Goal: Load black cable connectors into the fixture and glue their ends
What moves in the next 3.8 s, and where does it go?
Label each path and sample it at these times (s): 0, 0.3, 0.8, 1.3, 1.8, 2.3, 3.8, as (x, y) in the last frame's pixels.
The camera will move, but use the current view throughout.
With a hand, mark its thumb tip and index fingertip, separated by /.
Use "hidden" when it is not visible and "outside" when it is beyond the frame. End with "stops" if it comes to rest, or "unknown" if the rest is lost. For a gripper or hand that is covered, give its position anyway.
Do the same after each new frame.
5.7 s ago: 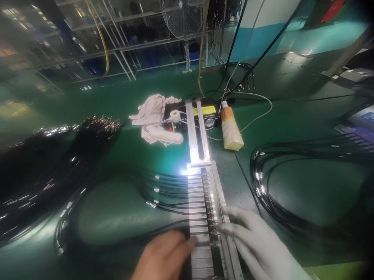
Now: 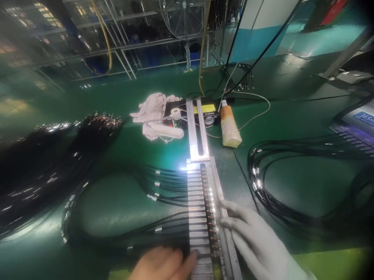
right hand: (236, 229)/(220, 222) (237, 230)/(221, 222) (230, 274)/(226, 257) outside/(234, 257) (235, 242)/(228, 230) (235, 237)/(228, 232) (233, 233)/(226, 232)

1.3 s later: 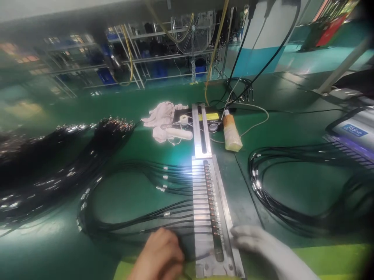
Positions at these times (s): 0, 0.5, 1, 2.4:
left hand: (175, 254)/(179, 258) (179, 254)/(195, 237) (179, 256)/(194, 238) (192, 260)/(200, 247)
right hand: outside/(234, 244) (235, 232)/(229, 222) (235, 228)/(228, 224) (233, 226)/(227, 225)

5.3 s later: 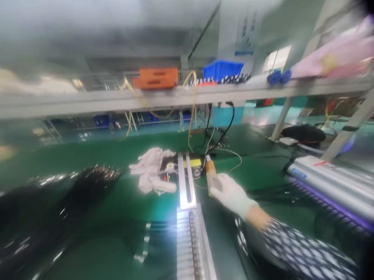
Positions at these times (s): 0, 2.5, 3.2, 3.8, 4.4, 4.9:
glue syringe with green label and hose: (209, 159) (236, 216) (218, 227) (218, 225) (217, 225) (220, 227)
right hand: (209, 192)/(208, 185) (206, 207)/(208, 209) (205, 220)/(201, 217) (206, 219)/(199, 212) (206, 218)/(199, 212) (207, 220)/(200, 216)

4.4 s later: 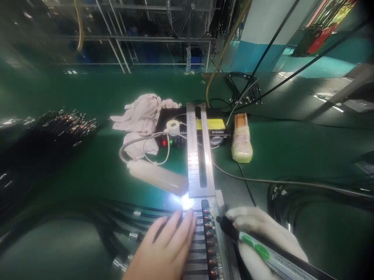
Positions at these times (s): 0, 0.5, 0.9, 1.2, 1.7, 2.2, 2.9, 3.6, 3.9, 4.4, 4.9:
glue syringe with green label and hose: (268, 255) (269, 255) (268, 251) (274, 257) (272, 263) (275, 265) (282, 278) (279, 274) (281, 278) (282, 277) (280, 272)
left hand: (177, 256)/(192, 225) (173, 255)/(192, 225) (171, 252)/(194, 223) (170, 256)/(194, 224) (183, 251)/(192, 224) (183, 254)/(192, 226) (186, 254)/(194, 224) (181, 260)/(193, 225) (182, 255)/(194, 224) (182, 257)/(194, 224) (182, 260)/(195, 225)
right hand: (242, 235)/(232, 229) (241, 234)/(231, 230) (239, 231)/(230, 225) (246, 234)/(237, 231) (244, 240)/(235, 234) (243, 240)/(236, 237) (254, 251)/(245, 246) (249, 248)/(240, 244) (252, 253)/(243, 250) (251, 249)/(242, 247) (249, 247)/(239, 243)

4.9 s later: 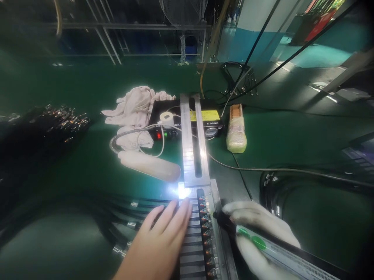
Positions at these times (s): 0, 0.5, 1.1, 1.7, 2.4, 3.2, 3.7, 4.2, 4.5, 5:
glue syringe with green label and hose: (266, 247) (274, 267) (273, 267) (273, 268) (283, 274) outside outside outside (279, 279) outside
left hand: (179, 244)/(191, 212) (175, 237)/(188, 211) (173, 238)/(188, 210) (173, 238)/(188, 211) (170, 232)/(189, 209) stops
right hand: (240, 228)/(231, 225) (245, 243)/(238, 239) (245, 245)/(236, 240) (246, 242)/(234, 240) (252, 247)/(242, 242) (249, 256)/(238, 252) (250, 256)/(240, 255) (249, 254)/(238, 250) (250, 254)/(239, 249) (251, 267)/(244, 264)

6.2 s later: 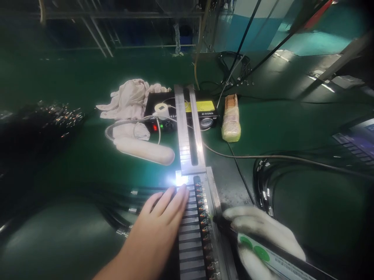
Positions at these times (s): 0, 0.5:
glue syringe with green label and hose: (266, 257) (271, 272)
right hand: (241, 236)/(231, 230) (240, 243)/(233, 239)

